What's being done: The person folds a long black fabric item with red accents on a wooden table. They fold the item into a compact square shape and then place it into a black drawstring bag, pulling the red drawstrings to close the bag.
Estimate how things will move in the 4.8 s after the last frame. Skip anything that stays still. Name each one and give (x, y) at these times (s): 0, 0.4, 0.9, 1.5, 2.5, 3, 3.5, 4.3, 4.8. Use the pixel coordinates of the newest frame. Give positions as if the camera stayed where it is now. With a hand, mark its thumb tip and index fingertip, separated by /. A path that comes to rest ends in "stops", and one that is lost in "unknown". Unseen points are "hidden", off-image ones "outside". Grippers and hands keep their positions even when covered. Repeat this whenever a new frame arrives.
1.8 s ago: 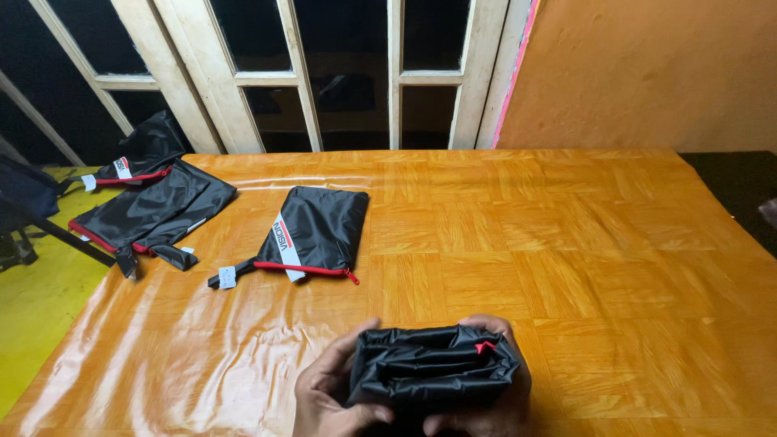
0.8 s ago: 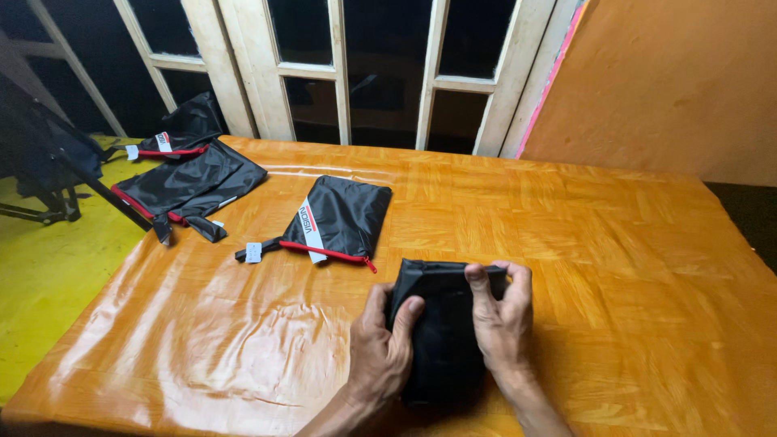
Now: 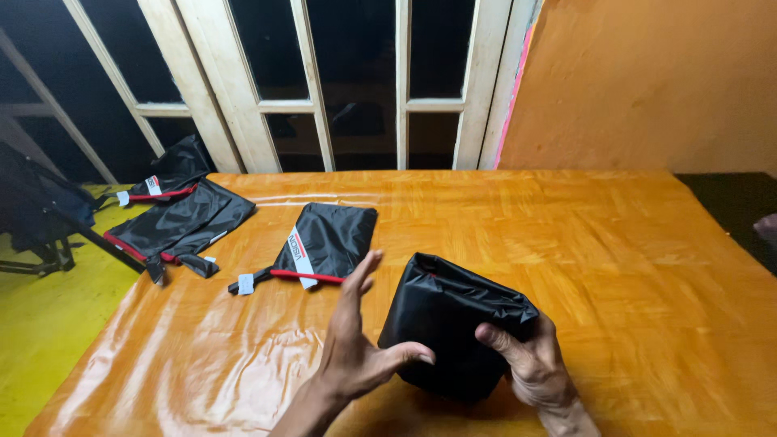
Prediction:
folded black fabric bundle: (454, 325) (436, 334) (435, 328) (425, 321) (444, 315) (453, 307) (450, 311) (436, 310) (435, 312)
black VISION pouch with red zipper: (328, 244) (328, 244) (328, 244) (328, 239) (435, 220) (437, 202) (448, 204) (422, 195) (413, 191)
left hand: (433, 365)/(378, 272) (451, 355)/(400, 312) (439, 325)/(423, 297) (315, 283)/(329, 277) (399, 267)/(436, 248) (421, 263)/(463, 247) (451, 237)/(463, 234) (424, 229)/(431, 225) (420, 241)/(429, 238)
right hand: (475, 338)/(474, 304) (480, 328)/(482, 316) (467, 315)/(486, 311) (437, 308)/(462, 293) (424, 293)/(463, 278) (437, 290)/(468, 270) (430, 285)/(464, 235) (410, 274)/(437, 237) (420, 259)/(434, 241)

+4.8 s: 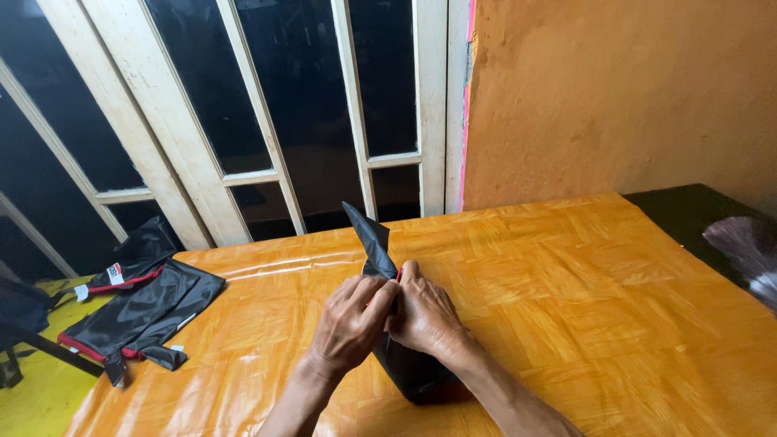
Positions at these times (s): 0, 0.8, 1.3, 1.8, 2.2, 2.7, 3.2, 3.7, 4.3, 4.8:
folded black fabric bundle: (416, 369) (418, 351) (391, 348) (385, 361) (389, 365) (389, 362) (394, 371) (404, 375) (401, 388) (395, 381)
black VISION pouch with red zipper: (375, 249) (389, 254) (372, 258) (360, 271) (369, 274) (374, 277) (372, 272) (379, 281) (393, 288) (392, 290)
left hand: (387, 300)/(395, 295) (391, 317)/(396, 304) (360, 320)/(326, 278) (347, 339)/(316, 302) (365, 347)/(353, 318) (360, 339)/(353, 323) (363, 338)/(354, 319) (375, 365)/(358, 336) (366, 348)/(367, 322) (362, 346)/(357, 318)
right hand: (393, 314)/(405, 294) (400, 305)/(416, 279) (390, 318)/(395, 269) (388, 323)/(393, 282) (395, 332)/(403, 287) (399, 333)/(414, 286) (395, 341)/(411, 292) (417, 331)/(421, 304) (419, 344)/(437, 338) (410, 336)/(417, 332)

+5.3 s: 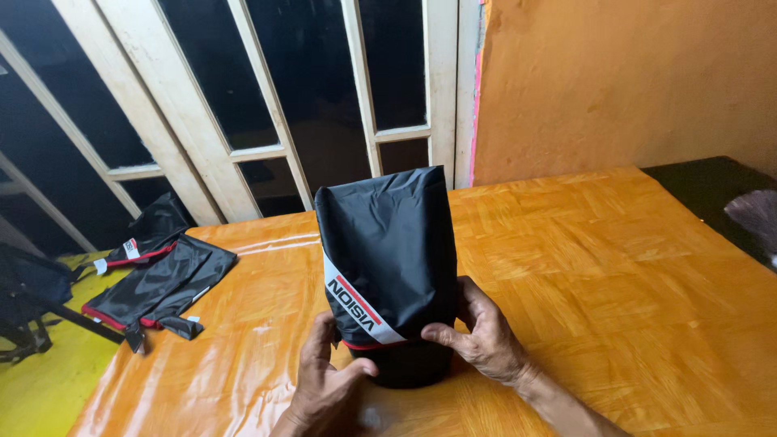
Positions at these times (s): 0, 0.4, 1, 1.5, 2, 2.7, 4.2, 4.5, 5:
folded black fabric bundle: (407, 365) (400, 372) (399, 379) (396, 381) (397, 382) (407, 353) (405, 397) (405, 392) hidden
black VISION pouch with red zipper: (388, 259) (390, 274) (402, 266) (374, 275) (384, 277) (392, 249) (396, 325) (394, 319) (396, 334)
left hand: (380, 365)/(352, 326) (367, 363)/(373, 339) (368, 336)/(343, 319) (364, 350)/(361, 330) (385, 379)/(364, 328) (381, 345)/(361, 319) (376, 387)/(382, 382) (402, 392)/(380, 374) (400, 398)/(393, 380)
right hand: (426, 338)/(436, 305) (422, 355)/(431, 300) (397, 375)/(437, 324) (430, 325)/(434, 293) (423, 343)/(418, 299) (434, 312)/(434, 287) (438, 388)/(442, 344) (433, 382)/(435, 341) (437, 400)/(450, 366)

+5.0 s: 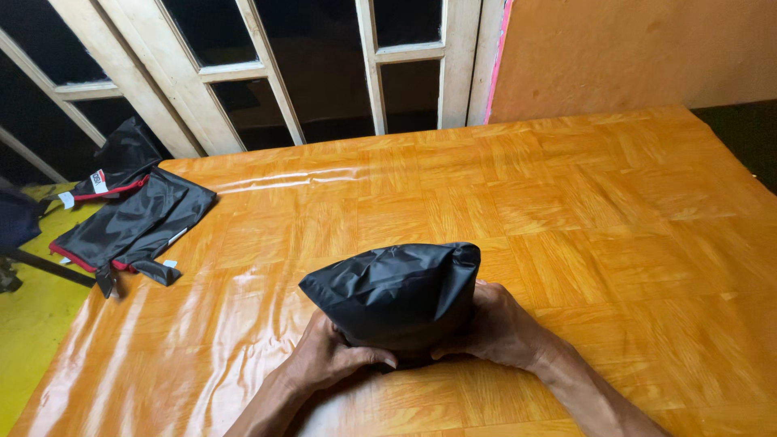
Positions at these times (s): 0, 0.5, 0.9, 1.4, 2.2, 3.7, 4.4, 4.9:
folded black fabric bundle: hidden hidden hidden hidden (417, 333) (400, 306) (395, 311) (391, 315)
black VISION pouch with red zipper: (396, 297) (396, 294) (397, 297) (398, 291) (405, 250) stops
left hand: (397, 370)/(389, 348) (402, 370)/(395, 317) (403, 368)/(396, 316) (413, 363)/(387, 295) (382, 288)/(350, 265) (387, 321)/(373, 309) (369, 320)/(377, 305) (378, 306)/(377, 306)
right hand: (436, 368)/(453, 334) (438, 352)/(443, 308) (437, 351)/(451, 325) (429, 352)/(429, 279) (439, 314)/(471, 237) (400, 322)/(398, 304) (417, 311)/(413, 324) (406, 314)/(397, 282)

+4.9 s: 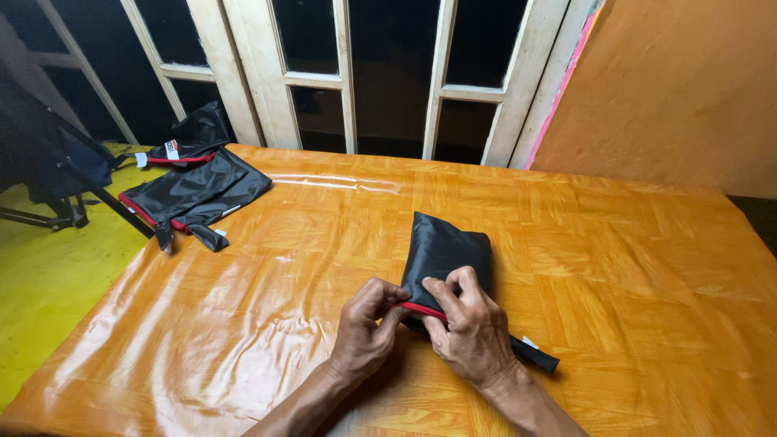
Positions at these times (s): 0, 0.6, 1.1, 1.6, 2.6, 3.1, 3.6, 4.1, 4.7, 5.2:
folded black fabric bundle: (414, 323) (432, 324) (445, 325) (445, 325) (445, 325) hidden hidden hidden hidden hidden
black VISION pouch with red zipper: (447, 265) (443, 267) (442, 270) (449, 265) (466, 277) (459, 268) (457, 271) (457, 276) (453, 290) (454, 287)
left hand: (407, 310)/(407, 309) (382, 322)/(394, 322) (391, 309)/(394, 304) (445, 344)/(428, 282) (436, 320)/(422, 268) (398, 305)/(398, 306) (410, 319)/(408, 315) (417, 334)/(410, 332) (436, 293)/(442, 252) (444, 296)/(439, 256)
right hand: (430, 324)/(429, 292) (422, 330)/(421, 328) (410, 263)/(419, 241) (477, 323)/(481, 312) (477, 317)/(485, 288) (419, 316)/(418, 272) (413, 268)/(421, 243) (413, 268)/(434, 231) (445, 253)/(463, 230) (455, 263)/(474, 240)

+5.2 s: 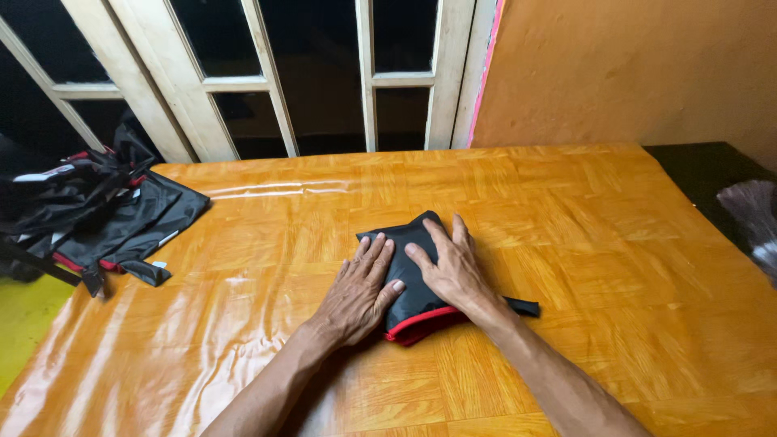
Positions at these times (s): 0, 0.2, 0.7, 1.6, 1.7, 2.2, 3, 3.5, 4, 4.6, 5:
black VISION pouch with red zipper: (413, 277) (413, 279) (401, 334) (388, 360) (385, 362) (397, 330) (341, 335) (355, 324) (362, 314) (370, 313) (375, 308)
left hand: (403, 289)/(394, 249) (376, 301)/(384, 262) (444, 294)/(444, 271) (441, 346)/(415, 320) (432, 341)/(412, 313) (412, 289)/(408, 266) (338, 273)/(353, 262) (346, 253)/(349, 249) (360, 274)/(366, 268) (363, 265)/(368, 264) (347, 254)/(354, 255)
right hand: (409, 253)/(426, 227) (415, 341)/(415, 267) (436, 311)/(444, 289) (430, 365)/(443, 285) (428, 366)/(428, 287) (410, 274)/(395, 248) (352, 259)/(345, 259) (376, 263)/(366, 260) (378, 264)/(363, 270) (409, 272)/(386, 268) (458, 283)/(428, 274)

